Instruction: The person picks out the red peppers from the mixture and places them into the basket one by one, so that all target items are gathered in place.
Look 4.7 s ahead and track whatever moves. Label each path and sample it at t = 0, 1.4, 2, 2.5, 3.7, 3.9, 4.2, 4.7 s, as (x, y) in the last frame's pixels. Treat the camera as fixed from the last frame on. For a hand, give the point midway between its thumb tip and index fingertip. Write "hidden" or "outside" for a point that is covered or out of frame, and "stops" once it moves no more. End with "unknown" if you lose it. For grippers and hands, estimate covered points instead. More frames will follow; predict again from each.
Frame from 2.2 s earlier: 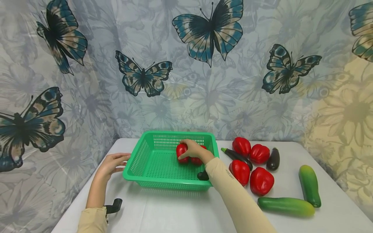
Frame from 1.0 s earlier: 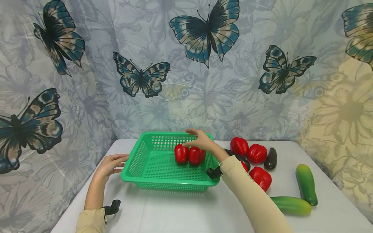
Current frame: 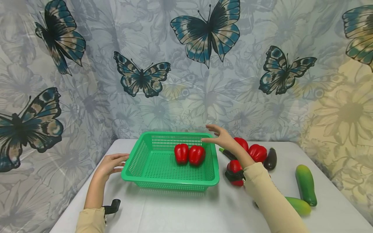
right hand: (209, 133) (246, 136) (261, 143) (265, 149) (265, 152) (265, 152) (266, 152) (268, 150)

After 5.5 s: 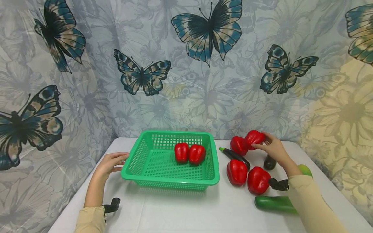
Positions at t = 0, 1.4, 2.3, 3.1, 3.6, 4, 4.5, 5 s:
red bell pepper: (254, 140) (216, 131) (196, 131) (185, 132) (180, 135) (175, 136) (171, 139) (168, 143)
right hand: (264, 138) (225, 130) (204, 129) (193, 131) (187, 132) (183, 134) (177, 137) (174, 140)

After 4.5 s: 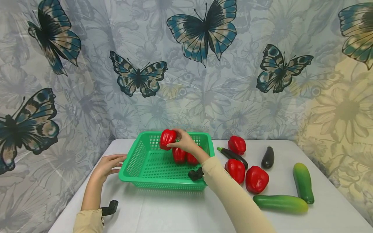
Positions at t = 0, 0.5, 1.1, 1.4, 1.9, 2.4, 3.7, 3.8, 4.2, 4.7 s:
red bell pepper: (168, 140) (166, 144) (164, 146) (164, 147) (164, 148) (165, 149) (163, 153) stops
right hand: (175, 137) (172, 141) (170, 143) (169, 144) (169, 145) (170, 146) (169, 144) (169, 142) (174, 133) (196, 126)

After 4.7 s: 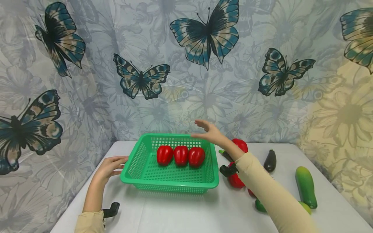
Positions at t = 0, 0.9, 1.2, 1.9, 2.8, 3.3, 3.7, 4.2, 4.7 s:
red bell pepper: (254, 188) (254, 188) (254, 188) (254, 188) (256, 182) (256, 180) (256, 177) (255, 165) (244, 161)
right hand: (198, 128) (244, 143) (255, 152) (264, 175) (262, 176) (263, 178) (262, 174) (263, 162) (252, 158)

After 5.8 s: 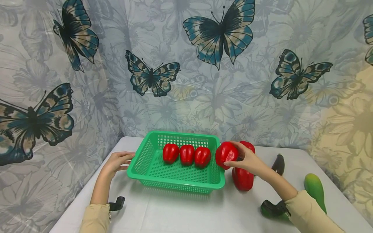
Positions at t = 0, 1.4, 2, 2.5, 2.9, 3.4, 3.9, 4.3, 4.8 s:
red bell pepper: (227, 155) (205, 157) (203, 165) (202, 169) (201, 170) (201, 171) stops
right hand: (233, 153) (209, 154) (204, 163) (203, 167) (202, 168) (202, 170) stops

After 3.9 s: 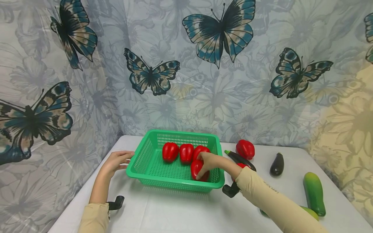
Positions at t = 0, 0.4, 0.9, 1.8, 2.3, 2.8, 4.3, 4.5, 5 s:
red bell pepper: (241, 167) (241, 167) (241, 167) (241, 167) (241, 167) (241, 167) (241, 167) (245, 176) (245, 179)
right hand: (202, 169) (202, 170) (204, 170) (214, 157) (232, 155) (245, 159) (250, 172) stops

